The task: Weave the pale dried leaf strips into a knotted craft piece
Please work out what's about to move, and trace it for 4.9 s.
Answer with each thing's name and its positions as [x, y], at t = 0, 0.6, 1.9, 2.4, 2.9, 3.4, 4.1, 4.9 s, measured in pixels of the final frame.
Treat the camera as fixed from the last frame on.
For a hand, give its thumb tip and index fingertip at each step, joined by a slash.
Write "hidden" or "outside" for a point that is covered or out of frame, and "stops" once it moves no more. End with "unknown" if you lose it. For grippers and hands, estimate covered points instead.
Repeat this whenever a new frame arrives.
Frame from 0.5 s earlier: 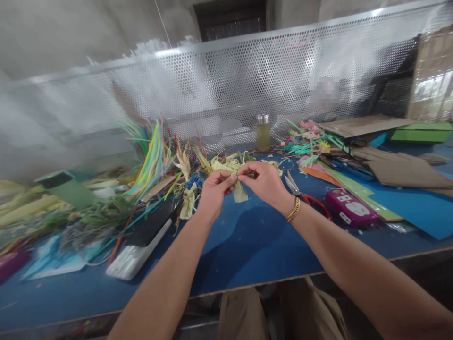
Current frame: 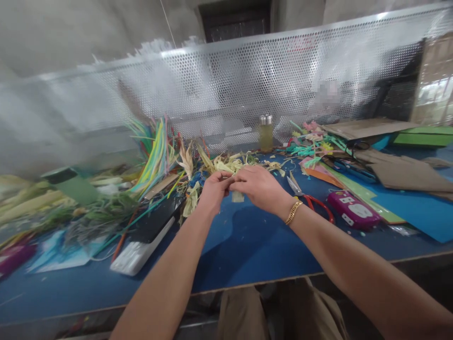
pale dried leaf knotted craft piece: [236, 186] [236, 185] [238, 170] [234, 170] [236, 170] [240, 173] [239, 171] [235, 176]
left hand: [239, 178]/[233, 179] [238, 184]/[236, 181] [240, 176]/[235, 172] [234, 171]/[228, 170] [238, 176]/[233, 172] [241, 178]/[238, 173] [236, 176]/[231, 175] [235, 179]/[229, 177]
right hand: [239, 187]/[234, 192] [240, 185]/[237, 190] [240, 174]/[241, 173] [243, 177]/[243, 179] [242, 175]/[241, 177] [246, 175]/[246, 177] [259, 165]/[248, 159] [242, 180]/[235, 179]

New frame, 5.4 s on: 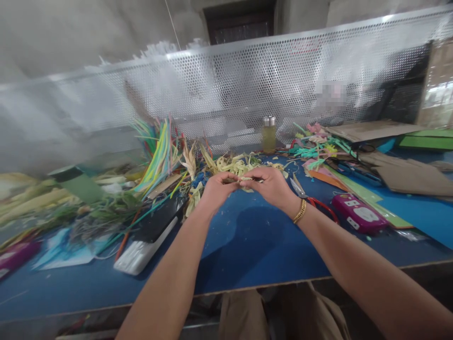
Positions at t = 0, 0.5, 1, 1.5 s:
right hand: [242, 182]/[240, 183] [239, 184]/[241, 185] [237, 190]/[246, 192] [236, 195]/[242, 192]

